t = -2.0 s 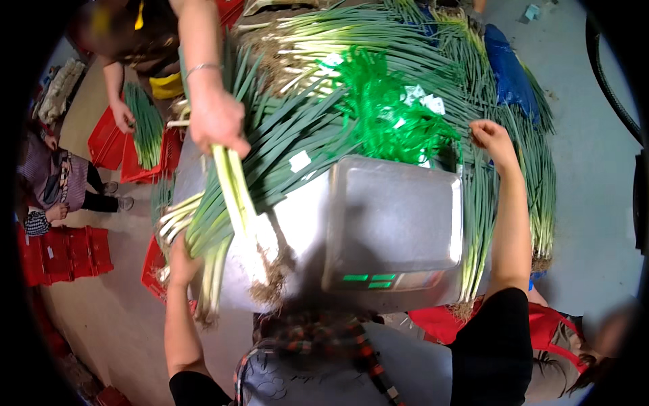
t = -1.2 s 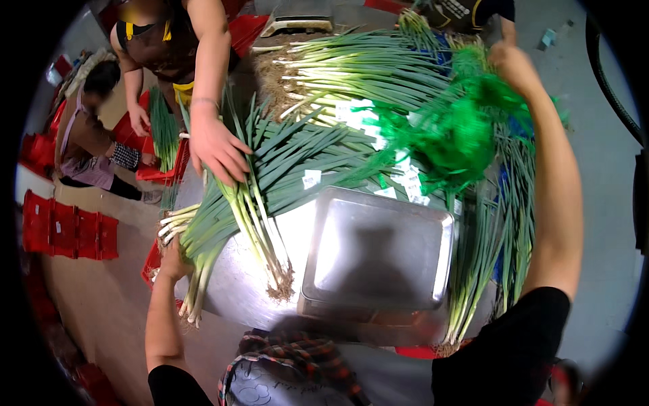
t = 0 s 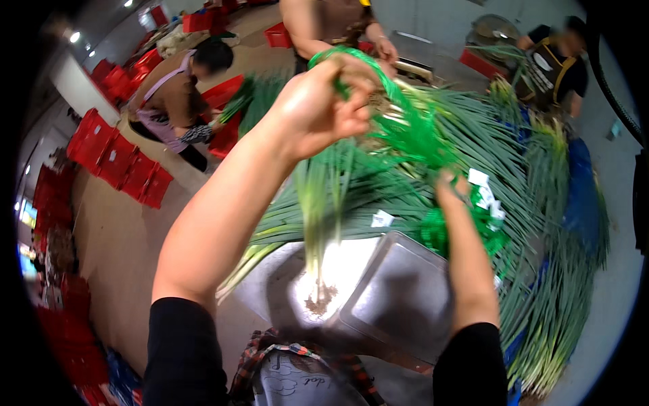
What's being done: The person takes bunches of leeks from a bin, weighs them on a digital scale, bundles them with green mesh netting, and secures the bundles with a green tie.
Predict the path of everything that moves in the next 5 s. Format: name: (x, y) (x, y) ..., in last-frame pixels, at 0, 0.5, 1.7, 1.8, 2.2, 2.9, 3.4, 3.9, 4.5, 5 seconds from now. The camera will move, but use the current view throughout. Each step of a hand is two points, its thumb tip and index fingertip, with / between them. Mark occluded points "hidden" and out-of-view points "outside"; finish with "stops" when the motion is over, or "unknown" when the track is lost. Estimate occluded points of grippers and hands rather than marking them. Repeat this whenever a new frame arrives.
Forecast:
green mesh net sleeve: (373, 73) (187, 254) (211, 364) (216, 359) (221, 344) (223, 333) (208, 327) (203, 320) (222, 337) (217, 334)
pile of green mesh nets with labels: (461, 213) (449, 215) (404, 256) stops
left hand: (347, 63)/(366, 90) (161, 210)/(179, 226) (205, 356)/(206, 337) (205, 352)/(209, 344) (209, 336)/(207, 333) (220, 329)/(221, 330) (208, 325)/(209, 326) (197, 317)/(198, 320) (213, 333)/(216, 333) (213, 334)/(215, 334)
right hand: (443, 179)/(446, 154) (428, 226)/(427, 197) (196, 355)/(191, 348) (211, 354)/(207, 347) (225, 332)/(227, 334) (224, 330)/(227, 330) (213, 328)/(214, 326) (215, 326)/(216, 327) (215, 338)/(221, 338) (218, 315)/(217, 325)

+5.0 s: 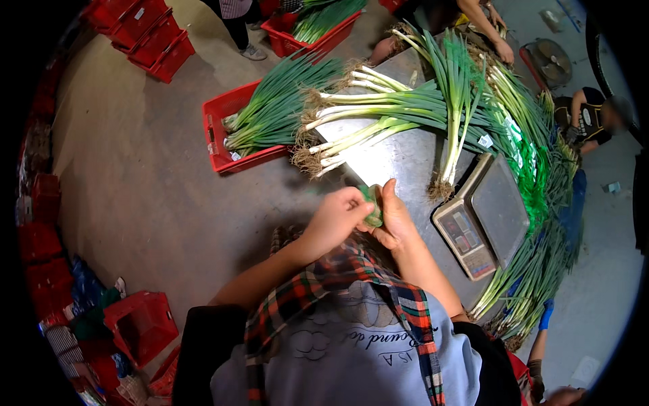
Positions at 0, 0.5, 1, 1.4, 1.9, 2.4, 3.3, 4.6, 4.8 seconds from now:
green mesh net sleeve: (370, 206) (363, 208) (366, 216) (306, 213) (324, 220) (303, 187) (332, 194) (301, 200) (303, 199)
left hand: (369, 206)/(365, 206) (339, 206)/(336, 206) (318, 229)/(318, 236) (239, 188)/(244, 188) (246, 247)/(257, 243) (306, 169)/(288, 158) (281, 207)/(285, 213) (290, 182)/(310, 184) (269, 146)/(302, 138)
right hand: (389, 179)/(367, 195) (408, 176)/(404, 181) (405, 177)/(398, 181) (359, 218)/(355, 214) (377, 185)/(377, 184) (313, 177)/(308, 188) (370, 161)/(374, 165) (313, 213)/(303, 206) (308, 205)/(300, 185)

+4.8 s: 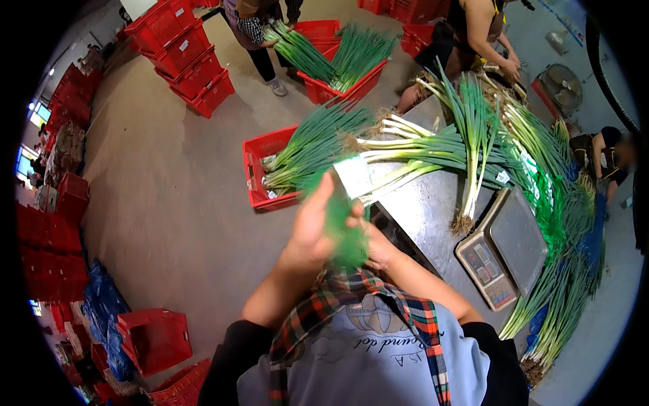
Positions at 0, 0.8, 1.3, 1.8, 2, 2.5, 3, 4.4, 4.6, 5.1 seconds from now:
green mesh net sleeve: (345, 223) (310, 234) (378, 251) (364, 261) (370, 256) (376, 236) (370, 247) (440, 194) (443, 192) (406, 186)
bunch of leeks: hidden hidden (470, 129) (441, 160) (442, 159) (445, 177) (430, 178) (432, 188) (425, 186) (394, 171)
left hand: (323, 174)/(348, 171) (310, 160)/(310, 159) (388, 197)/(386, 186) (368, 220)/(364, 207) (377, 217)/(369, 204) (363, 194)/(376, 174) (416, 204)/(396, 179) (386, 186)/(382, 182) (391, 189)/(387, 185) (257, 254)/(254, 242)
right hand: (347, 231)/(340, 215) (330, 281)/(337, 286) (462, 213)/(463, 192) (443, 158)/(437, 149) (446, 161)/(443, 151) (442, 186)/(438, 173) (434, 174)/(428, 170) (519, 184)/(518, 184) (453, 226)/(448, 224) (507, 147)/(482, 114)

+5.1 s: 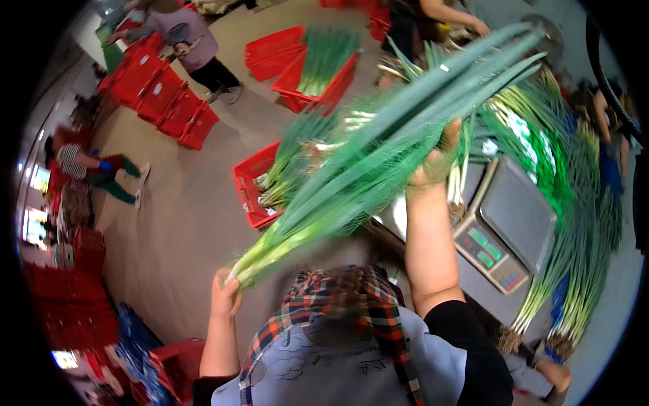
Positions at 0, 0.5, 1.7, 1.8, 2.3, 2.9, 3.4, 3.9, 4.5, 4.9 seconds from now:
green mesh net sleeve: (350, 193) (170, 244) hidden hidden hidden hidden hidden hidden hidden hidden
bunch of leeks: (370, 167) (214, 205) (293, 162) stops
green mesh net sleeve: hidden hidden hidden hidden (544, 188) (509, 98) (260, 170) (256, 281) (277, 206) (304, 223)
bunch of leeks: (424, 93) (424, 93) (424, 93) (458, 120) (453, 122) stops
left hand: (237, 280)/(235, 268) (188, 222)/(174, 212) (433, 159)/(424, 162) (439, 170)/(430, 175) (436, 179)/(430, 180) (513, 162)/(528, 122) (218, 207)/(221, 224) (246, 296)/(252, 300) (309, 251)/(285, 228) (344, 253)/(342, 231)
right hand: (455, 120)/(420, 89) (123, 228)/(133, 223) (538, 243)/(535, 238) (572, 232)/(569, 231) (547, 187)/(547, 186) (526, 137)/(522, 126) (462, 187)/(456, 199) (289, 272)/(282, 275) (308, 261)/(300, 258) (337, 258)/(326, 259)

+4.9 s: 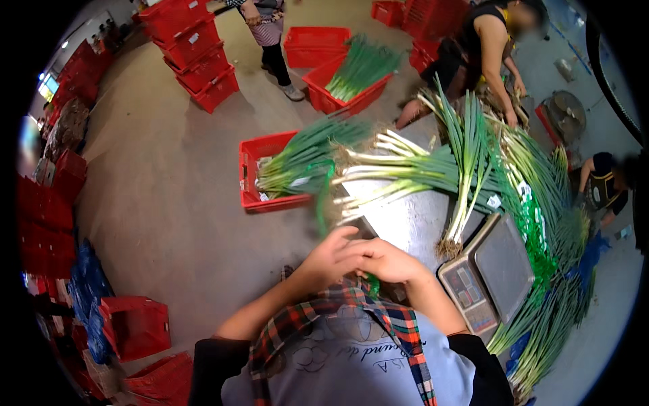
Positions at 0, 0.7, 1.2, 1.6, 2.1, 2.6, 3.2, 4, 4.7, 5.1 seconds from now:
green mesh net sleeve: (330, 218) (389, 235) (369, 231) (367, 256) (388, 253) (392, 235) (390, 251) (367, 238) (356, 247) (353, 246)
left hand: (362, 259)/(362, 237) (370, 230)/(370, 235) (362, 216)/(361, 217) (367, 228)/(368, 230) (397, 252)/(386, 240) (383, 214)/(381, 213) (349, 270)/(350, 274) (318, 228)/(317, 225) (326, 235)/(334, 230) (323, 232)/(325, 242)
right hand: (353, 261)/(342, 260) (386, 240)/(390, 214) (365, 249)/(361, 238) (364, 255)/(362, 256) (402, 225)/(392, 234) (432, 219)/(429, 222) (447, 214)/(435, 221) (442, 207)/(435, 230) (381, 246)/(375, 246) (377, 229)/(381, 229)

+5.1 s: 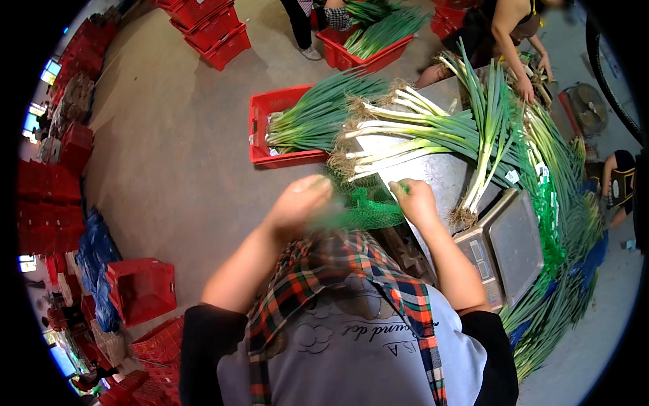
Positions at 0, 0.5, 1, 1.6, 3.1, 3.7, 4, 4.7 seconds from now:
green mesh net sleeve: (363, 205) (352, 199) (339, 194) (328, 187) (373, 203) (417, 214) (408, 182) (392, 212)
left hand: (332, 188)/(333, 199) (323, 192)/(327, 184) (289, 176)/(292, 170) (294, 162)/(301, 157) (344, 143)/(361, 154) (438, 211)/(456, 225) (434, 139)/(435, 125) (403, 218)/(415, 202)
right hand: (390, 189)/(394, 190) (369, 209)/(366, 208) (401, 189)/(398, 193) (364, 209)/(366, 202) (405, 228)/(404, 216) (407, 205)/(399, 215) (392, 233)/(388, 233) (463, 186)/(469, 186)

